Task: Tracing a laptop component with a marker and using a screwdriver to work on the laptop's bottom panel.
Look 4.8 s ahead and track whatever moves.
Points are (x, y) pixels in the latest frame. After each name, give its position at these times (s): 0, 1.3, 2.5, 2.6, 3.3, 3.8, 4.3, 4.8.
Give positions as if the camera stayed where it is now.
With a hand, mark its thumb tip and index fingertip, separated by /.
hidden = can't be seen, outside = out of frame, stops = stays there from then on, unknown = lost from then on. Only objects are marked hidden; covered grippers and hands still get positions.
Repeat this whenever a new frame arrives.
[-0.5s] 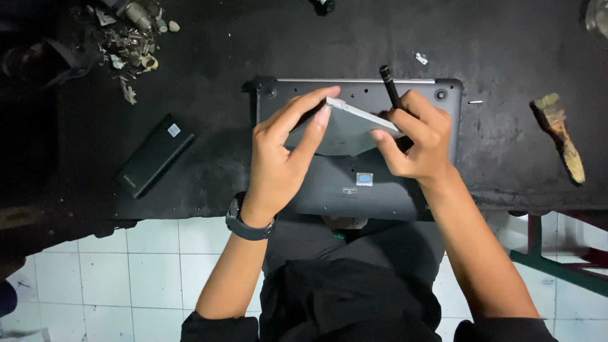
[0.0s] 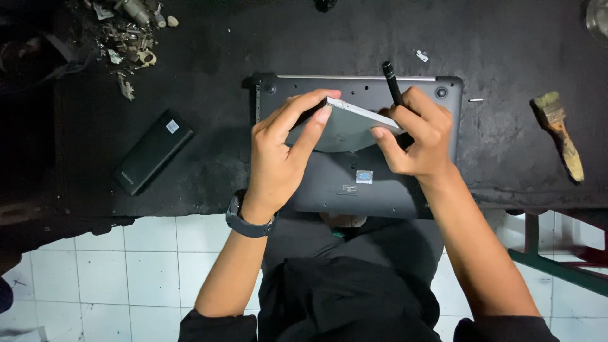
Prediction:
silver optical disc drive: (350, 127) (352, 126) (356, 161) (358, 163) (348, 163) stops
black precision screwdriver: (395, 90) (398, 89) (512, 65) (488, 76) (364, 116) (357, 118) (355, 121) (349, 123)
left hand: (323, 111)/(335, 96) (326, 114)/(337, 95) (319, 137)/(328, 116) (319, 140)/(328, 118) (320, 139)/(325, 124) stops
right hand: (377, 125)/(387, 121) (378, 125)/(390, 121) (476, 86)/(498, 38) (458, 88)/(471, 49) (342, 123)/(399, 92) (341, 123)/(388, 94) (338, 123)/(384, 100) (336, 135)/(373, 108)

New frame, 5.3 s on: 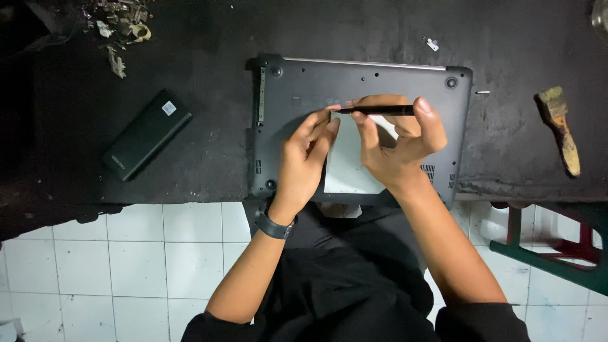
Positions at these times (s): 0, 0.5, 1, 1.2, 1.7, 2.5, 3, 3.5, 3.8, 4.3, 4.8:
silver optical disc drive: (355, 153) (355, 153) (356, 153) (355, 153) (377, 153) (378, 144) (378, 144) (369, 138) (368, 139) (385, 142) (385, 142)
black precision screwdriver: (378, 110) (370, 108) (368, 112) (370, 109) (544, 23) (491, 8) (485, 10) (497, 21) (561, 80) (562, 258) (535, 289)
left hand: (333, 126)/(338, 109) (334, 125)/(336, 109) (334, 125)/(336, 108) (329, 127)/(333, 111) (334, 127)/(340, 113) (326, 119)/(334, 113) (329, 121)/(336, 108) (357, 158)/(327, 99) (355, 162)/(326, 101) (427, 250)/(437, 229) (421, 257)/(417, 250)
right hand: (357, 114)/(415, 98) (358, 121)/(404, 93) (347, 118)/(388, 106) (349, 127)/(400, 101) (498, 13)/outside (467, 11)/outside (464, 13)/outside (471, 16)/(552, 3) (519, 66)/outside (549, 254)/outside (511, 271)/outside

